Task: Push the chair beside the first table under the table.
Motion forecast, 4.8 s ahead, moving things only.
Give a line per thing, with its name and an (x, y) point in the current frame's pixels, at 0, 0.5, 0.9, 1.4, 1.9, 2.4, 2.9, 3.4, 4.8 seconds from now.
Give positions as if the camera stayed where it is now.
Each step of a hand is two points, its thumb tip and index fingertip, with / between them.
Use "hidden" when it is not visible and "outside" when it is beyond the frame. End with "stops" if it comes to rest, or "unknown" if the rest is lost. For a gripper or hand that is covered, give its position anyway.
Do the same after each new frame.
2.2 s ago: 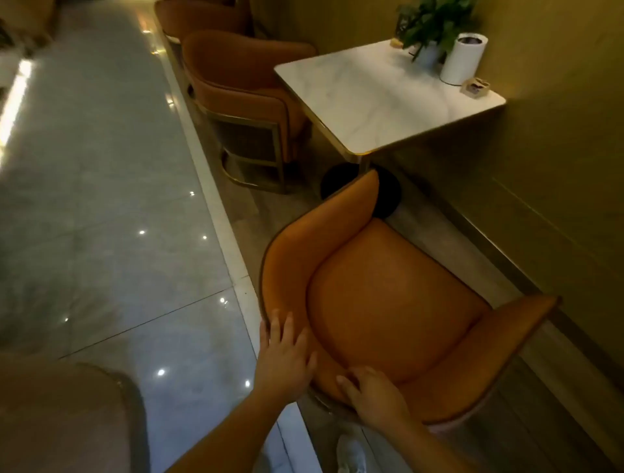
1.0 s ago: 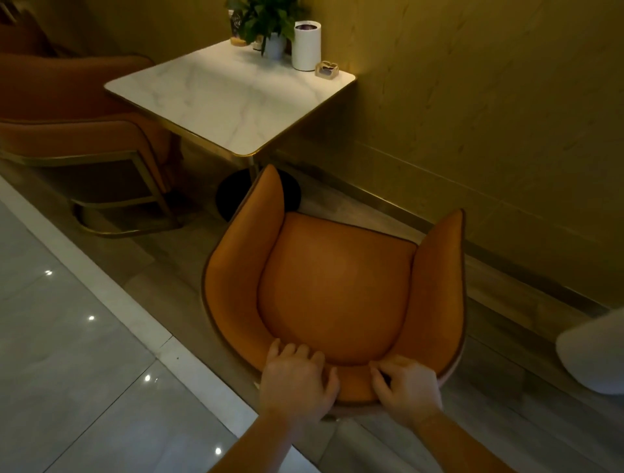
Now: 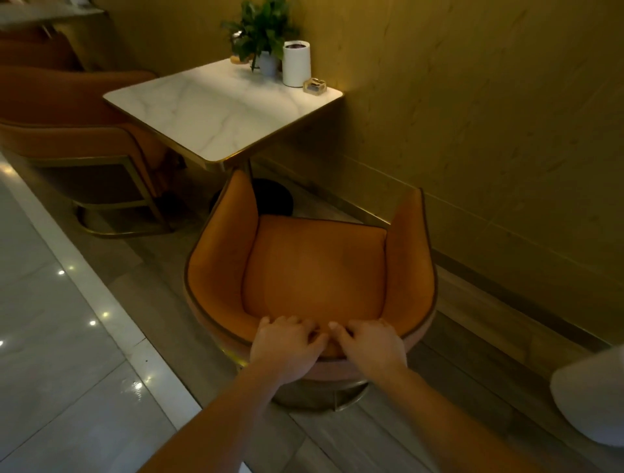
orange armchair with gold base: (312, 291) (315, 280) (337, 246) (345, 205) (346, 188) (350, 190) (321, 255) stops
left hand: (324, 330)/(311, 335) (297, 304)/(288, 314) (334, 255)/(323, 268) (354, 203)/(344, 221) (363, 191)/(353, 207) (352, 193)/(349, 201) (345, 174)/(330, 173) (291, 162)/(278, 155) (15, 96)/(0, 87)
right hand: (335, 321)/(348, 350) (351, 303)/(360, 327) (378, 248)/(385, 266) (386, 198)/(388, 213) (388, 186)/(390, 199) (377, 192)/(383, 199) (375, 168)/(378, 176) (325, 154)/(326, 158) (60, 86)/(71, 93)

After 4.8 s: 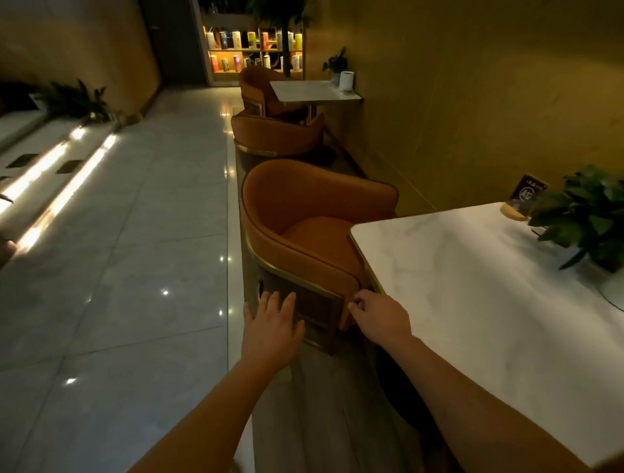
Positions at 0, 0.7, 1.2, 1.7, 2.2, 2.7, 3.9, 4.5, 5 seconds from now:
orange armchair with gold base: (312, 239) (312, 239) (312, 239) (309, 225) (310, 228) (317, 224) (355, 211) (361, 210) (361, 212)
left hand: (301, 313)/(290, 287) (237, 221)/(238, 206) (247, 196)/(253, 187) (252, 192)/(260, 194) (256, 198)/(255, 202) (267, 194)/(269, 196) (317, 171)/(323, 175) (326, 171)/(332, 174) (326, 171)/(332, 172)
right hand: (349, 299)/(353, 302) (275, 225)/(279, 230) (270, 210)/(272, 217) (257, 207)/(256, 217) (261, 218)/(259, 223) (271, 209)/(271, 217) (319, 188)/(314, 195) (326, 183)/(321, 190) (327, 186)/(323, 191)

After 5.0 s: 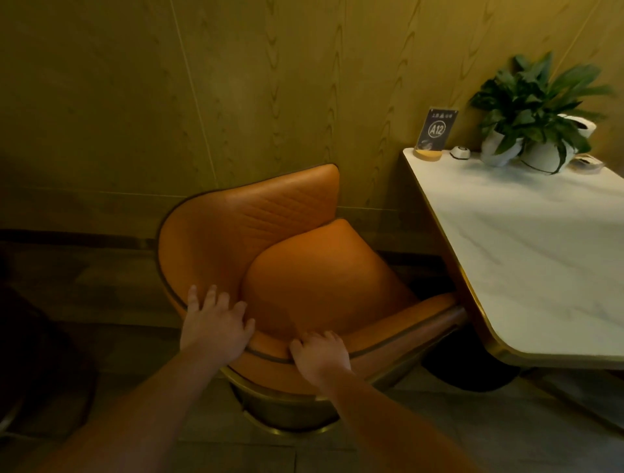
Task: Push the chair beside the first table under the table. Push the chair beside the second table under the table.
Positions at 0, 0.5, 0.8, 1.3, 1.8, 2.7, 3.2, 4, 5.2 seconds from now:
orange armchair with gold base: (297, 293) (306, 283) (306, 283) (306, 283) (306, 283) (306, 283) (306, 283) (306, 283) hidden
orange armchair with gold base: (34, 351) (34, 351) (34, 351) (34, 351) (34, 351) (34, 351) (34, 351) outside outside
left hand: (256, 316)/(245, 300) (219, 337)/(210, 303) (57, 393)/(33, 326) outside unknown
right hand: (304, 337)/(300, 351) (288, 338)/(291, 320) (219, 331)/(223, 305) outside unknown

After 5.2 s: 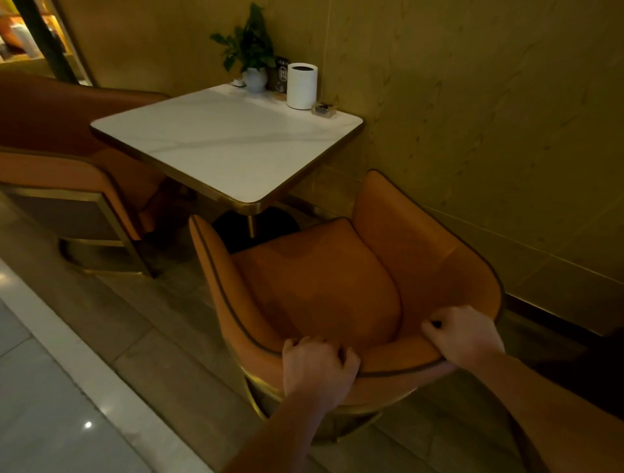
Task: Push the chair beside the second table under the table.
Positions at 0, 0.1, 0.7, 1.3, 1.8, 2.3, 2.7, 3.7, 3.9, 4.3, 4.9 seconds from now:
orange armchair with gold base: (341, 297) (343, 294) (357, 264) (362, 257) (362, 255) (352, 246) stops
left hand: (350, 346)/(332, 362) (359, 332)/(342, 349) (396, 272)/(380, 295) (390, 268)/(386, 274) (402, 265)/(386, 263) (388, 240)/(362, 205) (198, 224)/(178, 179) outside outside outside outside
right hand: (419, 316)/(429, 336) (424, 303)/(434, 322) (441, 248)/(446, 260) (442, 236)/(444, 245) (444, 240)/(453, 254) (444, 203)/(440, 204) (295, 183)/(300, 183) outside outside outside outside

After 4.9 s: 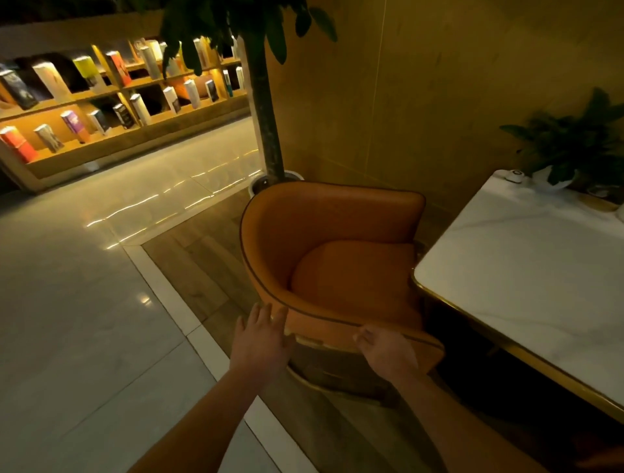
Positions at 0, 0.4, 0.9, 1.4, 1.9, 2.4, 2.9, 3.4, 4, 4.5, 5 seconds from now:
orange armchair with gold base: (336, 283) (336, 283) (324, 265) (328, 261) (334, 243) (344, 229) (351, 222) (353, 222) (352, 211) (349, 209) (346, 208)
left hand: (292, 327)/(284, 296) (284, 279)/(286, 265) (279, 273)/(272, 276) (283, 266)/(279, 266) (299, 236)/(293, 238) (312, 220)/(307, 223) (318, 213)/(311, 217) (318, 215)/(313, 219) (315, 184)/(319, 187) (309, 170)/(315, 174) (308, 171)/(308, 178)
right hand: (354, 329)/(358, 334) (330, 302)/(337, 305) (323, 296)/(331, 312) (329, 285)/(336, 302) (339, 256)/(343, 274) (350, 238)/(355, 254) (352, 230)/(357, 243) (355, 232)/(360, 243) (339, 197)/(348, 204) (313, 189)/(317, 196) (310, 191)/(304, 202)

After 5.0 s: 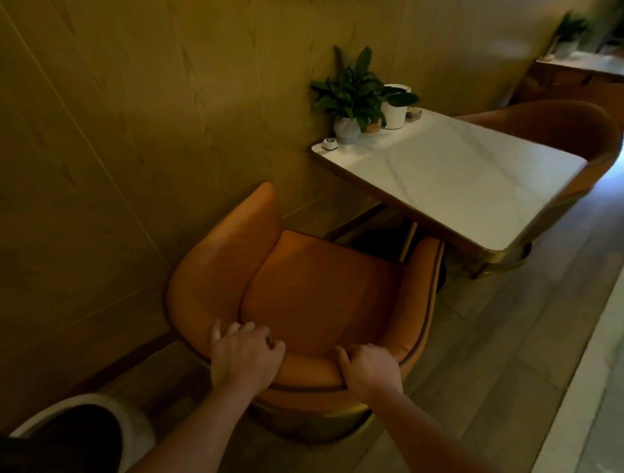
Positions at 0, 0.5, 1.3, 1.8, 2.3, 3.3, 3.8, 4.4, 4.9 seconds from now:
orange armchair with gold base: (302, 307) (286, 342) (286, 329) (292, 303) (297, 274) (291, 239) (291, 233) (286, 230) (284, 230)
left hand: (279, 335)/(269, 346) (259, 359)/(251, 366) (251, 327)/(247, 325) (242, 291)/(242, 290) (242, 263)/(244, 263) (251, 260)/(252, 263) (255, 253)/(255, 258) stops
right hand: (338, 344)/(345, 370) (323, 386)/(330, 411) (308, 354)/(311, 383) (290, 321)/(292, 348) (277, 293)/(282, 311) (287, 274)/(294, 281) (290, 279)/(293, 292) (289, 275)/(295, 287) (290, 277)/(298, 286)

